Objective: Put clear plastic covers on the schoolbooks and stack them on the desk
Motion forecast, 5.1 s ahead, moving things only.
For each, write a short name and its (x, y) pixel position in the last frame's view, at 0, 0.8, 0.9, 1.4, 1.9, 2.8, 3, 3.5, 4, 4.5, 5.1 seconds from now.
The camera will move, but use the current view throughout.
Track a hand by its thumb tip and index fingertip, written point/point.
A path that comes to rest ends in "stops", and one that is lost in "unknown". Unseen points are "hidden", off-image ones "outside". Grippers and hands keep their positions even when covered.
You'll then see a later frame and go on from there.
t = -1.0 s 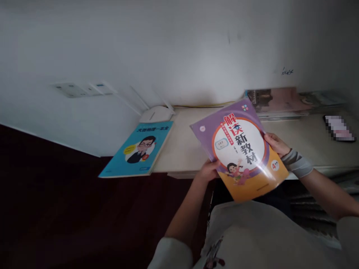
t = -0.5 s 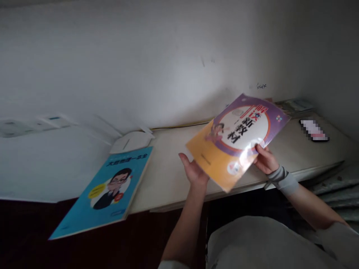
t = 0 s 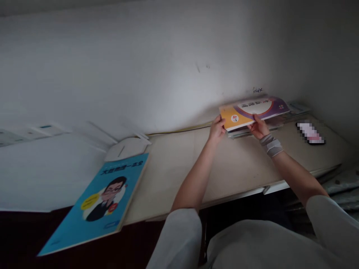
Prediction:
purple and orange schoolbook: (254, 111) (253, 119) (254, 119) (253, 120) stops
clear plastic book cover: hidden hidden hidden hidden hidden hidden hidden (236, 162) (236, 162) (212, 173) (192, 169)
left hand: (228, 120)/(228, 115) (230, 131)/(232, 128) (230, 130)/(232, 127) (231, 132)/(230, 123) (251, 135)/(251, 129) (247, 136)/(248, 129) (245, 139)/(247, 129) (244, 138)/(243, 127) (225, 145)/(221, 131) (189, 180)/(185, 172) (146, 184)/(167, 177)
right hand: (254, 115)/(254, 112) (254, 124)/(251, 125) (254, 125)/(250, 127) (273, 125)/(271, 131) (278, 124)/(280, 124) (281, 128)/(276, 128) (283, 132)/(276, 127) (283, 131)/(280, 121) (272, 136)/(266, 124) (232, 180)/(227, 171) (208, 182)/(202, 167)

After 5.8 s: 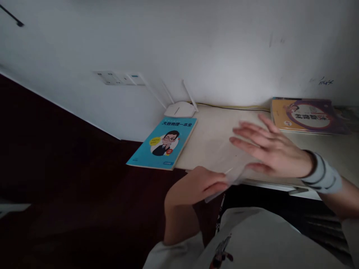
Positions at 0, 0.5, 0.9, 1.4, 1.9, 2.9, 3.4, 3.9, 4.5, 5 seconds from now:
blue schoolbook with cartoon man: (165, 143) (165, 143) (165, 143) (165, 143) (165, 143) (165, 143) (166, 148) (166, 147) (157, 141) (264, 142)
clear plastic book cover: (236, 157) (261, 146) (239, 153) (236, 160) (239, 161) (246, 160) stops
left hand: (225, 183)/(226, 190) (213, 168)/(212, 167) (265, 185)/(269, 193) (248, 190)/(253, 199) (269, 226)/(273, 196) (182, 151)/(173, 145) (177, 155)/(174, 158) (171, 159)/(171, 153) (136, 137)/(134, 130) (260, 162)/(260, 155)
right hand: (247, 162)/(238, 152) (276, 108)/(273, 109) (201, 132)/(199, 132) (209, 154)/(203, 142) (261, 170)/(256, 155) (266, 166)/(258, 151) (265, 166)/(258, 152) (266, 165)/(258, 151) (258, 158)/(253, 142) (276, 131)/(264, 126)

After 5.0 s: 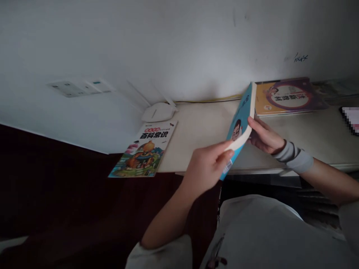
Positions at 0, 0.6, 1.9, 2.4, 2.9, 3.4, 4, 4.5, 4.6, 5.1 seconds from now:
blue schoolbook with cartoon man: (239, 131) (246, 139) (234, 155) (246, 158) (245, 156) (246, 158) (246, 161) (250, 165) (251, 166) (254, 167)
clear plastic book cover: (247, 157) (247, 157) hidden hidden hidden hidden hidden (296, 164) (299, 164) (306, 163)
left hand: (231, 153)/(235, 145) (239, 159)/(239, 151) unknown
right hand: (247, 117)/(238, 114) (256, 132)/(251, 124) (272, 143)/(269, 145) (274, 141)/(271, 143) (281, 155)/(280, 145) (282, 168)/(286, 152) (282, 167)/(288, 153) (288, 168)/(286, 160) (292, 166)/(290, 164) (313, 158)/(311, 161)

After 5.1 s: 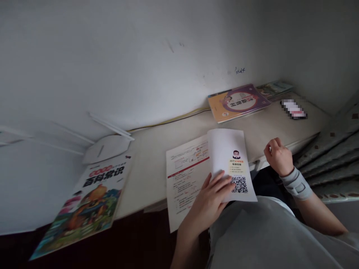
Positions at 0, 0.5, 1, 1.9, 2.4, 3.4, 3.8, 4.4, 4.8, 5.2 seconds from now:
blue schoolbook with cartoon man: (211, 173) (214, 171) (215, 172) (218, 173) (217, 170) (211, 149) (211, 142) (210, 143) (209, 148) (218, 154)
clear plastic book cover: (259, 153) (263, 148) (264, 148) (255, 139) (254, 135) (207, 103) (208, 90) (209, 97) (196, 109) (183, 120)
left hand: (223, 196)/(235, 187) (250, 178)/(255, 168) (253, 177)/(260, 168) (216, 128)/(214, 116) (221, 120)/(221, 121) (169, 127)/(168, 134) (176, 134)/(175, 133) (164, 119)/(167, 123) (162, 132)/(161, 140) (145, 125)/(154, 129)
right hand: (268, 147)/(268, 150) (273, 163)/(273, 165) (271, 162)/(271, 167) (269, 168)/(267, 170) (267, 166)/(265, 167) (231, 116)/(233, 116) (237, 103)/(240, 110) (242, 115)/(245, 112) (240, 120)/(244, 123) (241, 130)/(245, 133)

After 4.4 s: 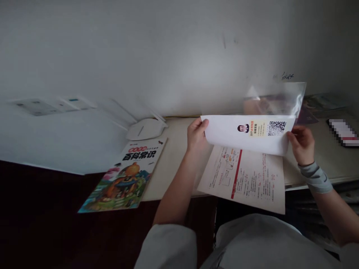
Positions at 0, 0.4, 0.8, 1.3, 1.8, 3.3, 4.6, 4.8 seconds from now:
blue schoolbook with cartoon man: (247, 154) (245, 159) (247, 163) (249, 165) (246, 165) (251, 166) (245, 171) (245, 171)
clear plastic book cover: (258, 104) (241, 114) (229, 125) (229, 120) (240, 134) (246, 136) (243, 142) (242, 141)
left hand: (209, 119)/(208, 122) (205, 132)/(199, 138) (194, 124)/(198, 127) (195, 121)/(200, 122) (211, 152)/(199, 134) (233, 167)/(234, 154) (265, 166)/(269, 156) (265, 168)/(269, 158)
right hand: (289, 131)/(292, 127) (285, 136)/(286, 139) (281, 146)/(284, 150) (286, 149)/(288, 154) (282, 140)/(283, 147) (282, 139)/(287, 144) (280, 147)/(276, 147) (277, 147)/(277, 150)

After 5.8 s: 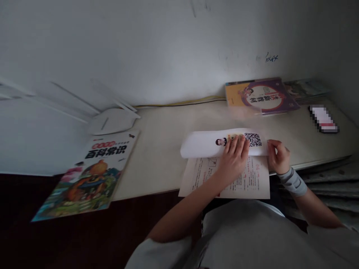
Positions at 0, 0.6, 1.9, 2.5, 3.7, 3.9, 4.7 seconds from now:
blue schoolbook with cartoon man: (225, 161) (229, 151) (227, 147) (228, 171) (230, 168) (230, 171) (231, 168)
clear plastic book cover: (229, 122) (244, 104) (239, 96) (227, 191) (231, 186) (231, 189) (233, 187)
left hand: (243, 154)/(248, 141) (246, 147)/(252, 131) (195, 137)/(194, 135) (177, 159)/(181, 159) (196, 144)/(194, 135) (186, 154)/(186, 146) unknown
right hand: (269, 145)/(266, 143) (272, 152)/(272, 147) (264, 119)/(264, 120) (273, 172)/(256, 171) (251, 149)/(255, 146) (253, 149)/(256, 148) (254, 149)/(257, 149)

